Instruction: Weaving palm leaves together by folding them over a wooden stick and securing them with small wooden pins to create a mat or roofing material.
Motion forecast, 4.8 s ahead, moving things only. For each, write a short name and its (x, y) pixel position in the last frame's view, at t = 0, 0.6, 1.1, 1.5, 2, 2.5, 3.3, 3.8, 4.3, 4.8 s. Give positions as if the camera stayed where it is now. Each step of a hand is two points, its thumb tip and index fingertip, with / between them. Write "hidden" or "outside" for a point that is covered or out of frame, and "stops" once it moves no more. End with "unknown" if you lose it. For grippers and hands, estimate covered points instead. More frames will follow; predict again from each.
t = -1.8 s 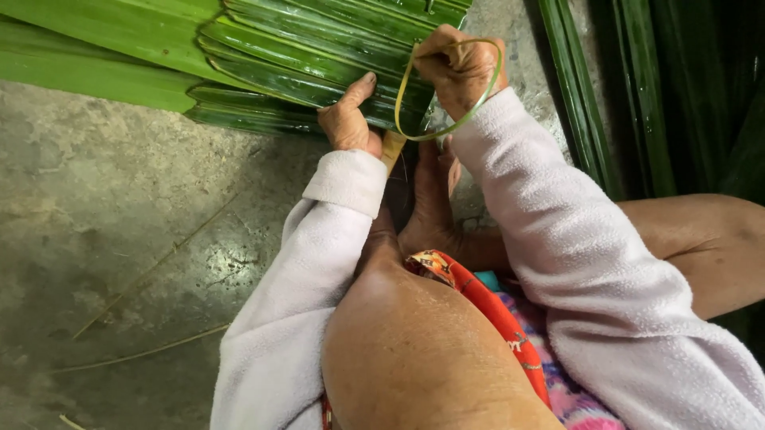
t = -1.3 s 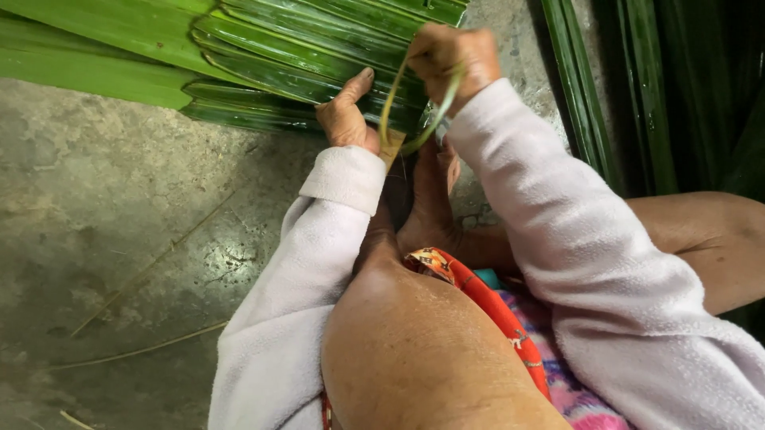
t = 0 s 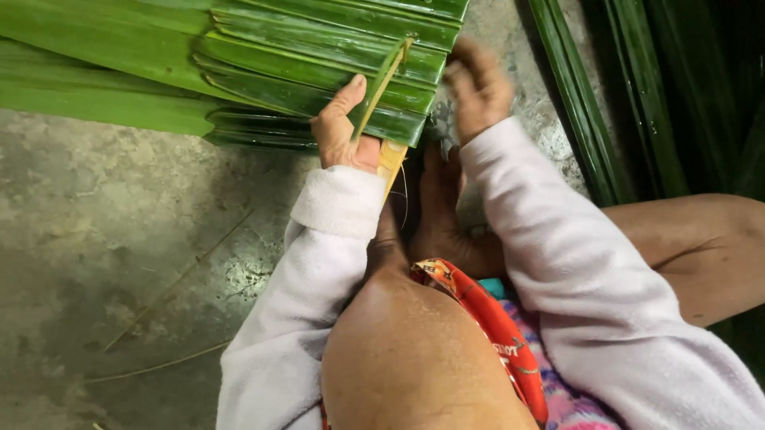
stitched palm leaf panel: (335, 60) (318, 50) (320, 53) (324, 53) (324, 56) (327, 61) (327, 59) (314, 61) (316, 60) (319, 58)
thin binding strip: (382, 84) (378, 58) (378, 56) (388, 58) (386, 59) (384, 67) (382, 64) (380, 79) (375, 90) (381, 90)
flat wooden stick: (391, 161) (384, 151) (386, 151) (392, 150) (391, 152) (390, 153) (389, 149) (383, 144) hidden hidden
left hand: (356, 84)/(356, 79) (341, 60)/(350, 71) (348, 60)/(351, 60) (353, 61)/(354, 67) (353, 63)/(355, 65) (352, 68)/(354, 72) (350, 68)/(351, 70) (346, 80)/(344, 82) (342, 85)/(342, 89) (341, 80)/(334, 87)
right hand: (451, 73)/(455, 36) (418, 119)/(412, 111) (423, 87)/(420, 68) (422, 80)/(421, 61) (417, 87)/(414, 70) (401, 100)/(400, 82) (402, 94)/(399, 74) (385, 95)/(382, 89) (362, 146)/(365, 120) (371, 133)/(370, 117)

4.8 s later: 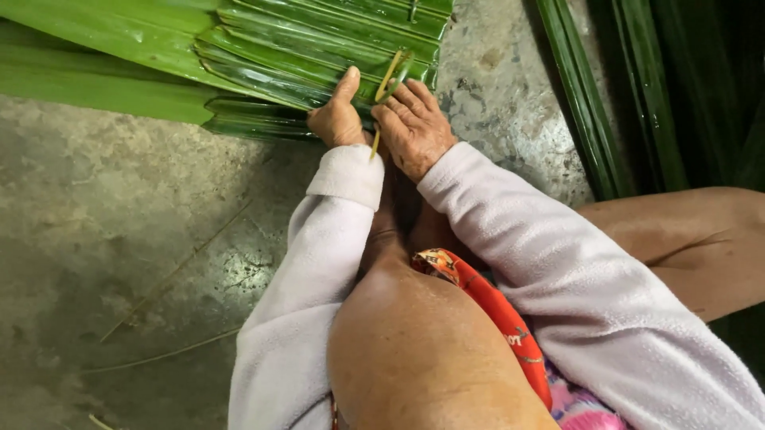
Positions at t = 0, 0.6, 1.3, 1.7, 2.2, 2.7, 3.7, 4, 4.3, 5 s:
stitched palm leaf panel: (325, 50) (312, 49) (296, 62) (295, 54) (300, 49) (308, 41) (330, 50) (333, 45) (330, 43) (337, 39)
thin binding strip: (387, 81) (350, 55) (344, 78) (324, 91) (334, 83) (346, 97) (373, 128) (373, 107) (363, 117) (365, 118)
flat wooden stick: hidden hidden (366, 151) hidden hidden hidden hidden hidden hidden (409, 143)
left hand: (346, 73)/(339, 80) (341, 77)/(346, 85) (345, 81)/(346, 89) (336, 82)/(341, 96) (320, 115)/(326, 127) (339, 73)/(346, 88) (357, 67)/(333, 86) (348, 81)/(345, 97) (354, 54)/(339, 83) (355, 69)/(343, 82)
right hand: (377, 124)/(376, 107) (367, 111)/(367, 26) (347, 68)/(329, 48) (323, 86)/(309, 68) (331, 72)/(322, 64) (324, 112)/(323, 87) (378, 154)/(366, 138) (371, 123)/(377, 127) (353, 153)/(358, 175) (350, 153)/(365, 189)

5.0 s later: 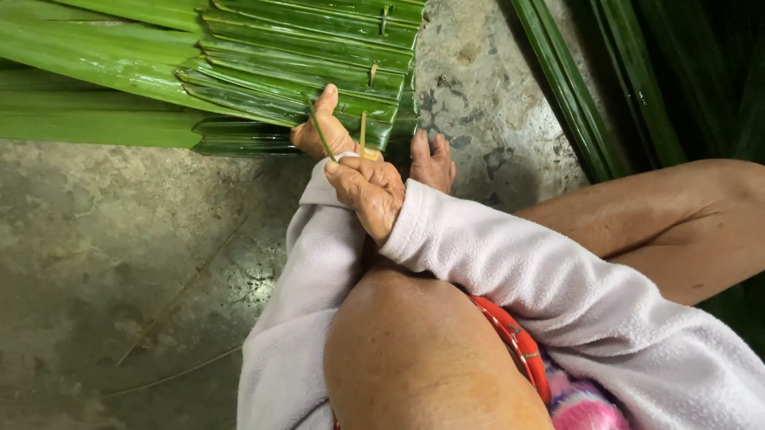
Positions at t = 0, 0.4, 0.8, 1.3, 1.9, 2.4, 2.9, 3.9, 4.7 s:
stitched palm leaf panel: (301, 62) (318, 37) (310, 11) (302, 45) stops
thin binding strip: (323, 137) (327, 139) (316, 63) stops
flat wooden stick: (372, 155) (395, 150) (399, 114) (353, 142) stops
pair of long palm leaves: hidden hidden hidden (498, 37) (498, 50) (388, 118) (358, 125) (333, 179) (343, 152)
left hand: (331, 86)/(322, 99) (328, 71)/(301, 100) (315, 42)/(307, 56) (299, 101)/(289, 95) (368, 97)/(297, 49) (381, 154)/(357, 94) (358, 133)/(344, 102) (345, 182)/(310, 157) (359, 150)/(326, 125)
right hand: (324, 169)/(343, 202) (320, 170)/(330, 196) (485, 93)/(500, 48) (539, 97)/(528, 69) (524, 71)/(505, 67) (441, 157)/(427, 118) (441, 168)/(422, 133) (380, 194)/(372, 172) (382, 185)/(384, 132)

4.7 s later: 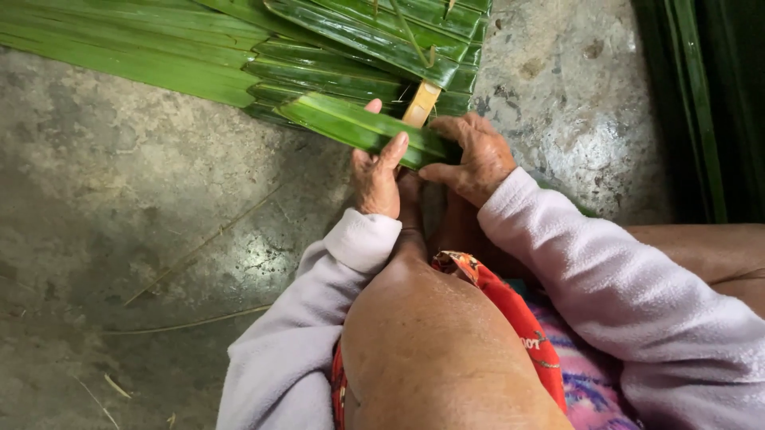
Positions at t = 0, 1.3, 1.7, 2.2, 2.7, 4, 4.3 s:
pair of long palm leaves: (388, 136) (420, 104) (424, 106) (423, 122) (411, 122) (415, 110) (418, 115)
left hand: (407, 136)/(377, 106) (422, 120)/(412, 107) (408, 111)/(380, 132) (361, 111)/(333, 118) (354, 104)/(342, 102) (361, 104)/(393, 106) (386, 108)/(389, 103)
right hand: (420, 177)/(433, 124) (462, 128)/(459, 99) (464, 139)/(451, 102) (494, 134)/(493, 93) (474, 148)/(482, 120) (475, 132)/(458, 83) (480, 139)/(462, 91)

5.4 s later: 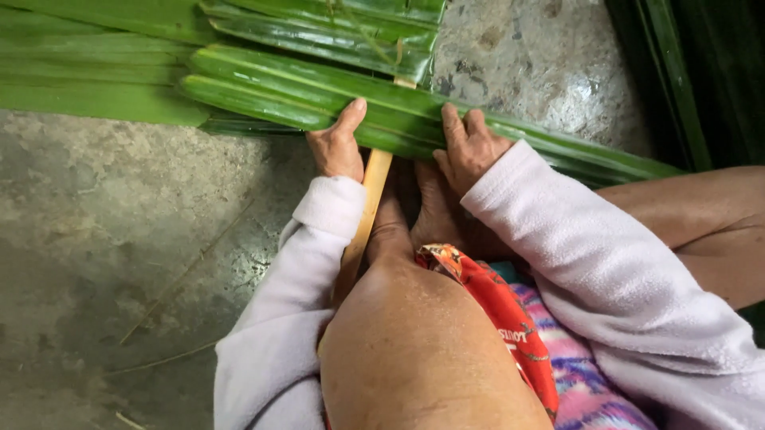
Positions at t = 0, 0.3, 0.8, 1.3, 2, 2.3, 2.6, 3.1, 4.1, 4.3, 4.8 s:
pair of long palm leaves: (400, 117) (402, 94) (387, 82) (359, 76) (336, 76) (332, 80) (327, 82) (328, 77) (332, 75) (335, 76) (328, 89)
left hand: (369, 97)/(340, 85) (361, 80)/(351, 71) (357, 75)/(350, 72) (356, 76)/(354, 74) (353, 74)/(352, 75) (350, 77)/(356, 82) (346, 86)/(369, 76) (339, 99)/(369, 89) (333, 89)/(321, 75) (317, 77)/(320, 64) (302, 86)/(271, 81)
right hand: (438, 152)/(446, 105) (431, 140)/(454, 86) (387, 94)/(438, 88) (374, 69)/(417, 78) (372, 75)/(383, 56) (376, 78)/(387, 62) (373, 83)/(382, 70) (378, 86)/(390, 67) (390, 88)/(400, 73) (390, 90)/(401, 75) (390, 94)/(402, 80)

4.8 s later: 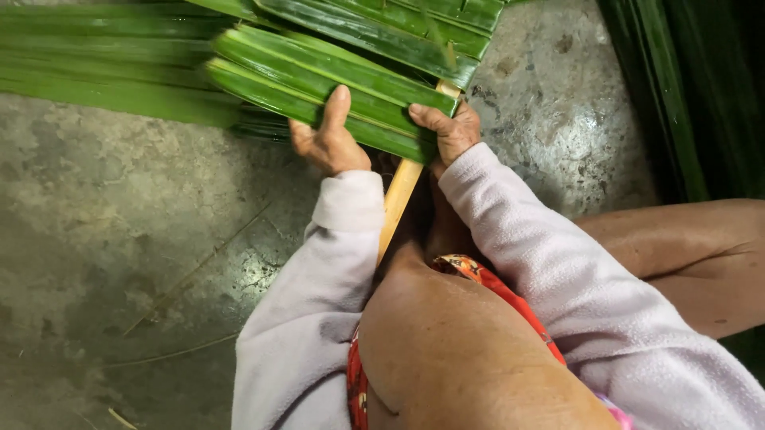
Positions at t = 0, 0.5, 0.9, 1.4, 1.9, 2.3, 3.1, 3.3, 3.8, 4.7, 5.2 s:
pair of long palm leaves: (359, 102) (356, 107) (354, 105) (344, 100) (342, 98) (339, 95) (342, 102) (336, 105) (338, 108) (340, 109) (328, 102)
left hand: (339, 96)/(302, 89) (300, 77)/(306, 75) (326, 72)/(313, 70) (291, 73)/(270, 83) (260, 53)/(221, 76) (265, 56)/(220, 93) (306, 79)/(297, 84) (301, 73)/(291, 95) (308, 85)/(289, 103) (279, 83)/(281, 76) (148, 39)/(101, 42)
right hand: (417, 113)/(428, 101) (416, 121)/(426, 111) (417, 117)/(425, 106) (418, 117)/(427, 105) (422, 120)/(430, 103) (419, 118)/(425, 107) (410, 119)/(420, 102) (396, 126)/(420, 101) (405, 124)/(425, 107) (418, 118)/(426, 106) (416, 121)/(423, 106)

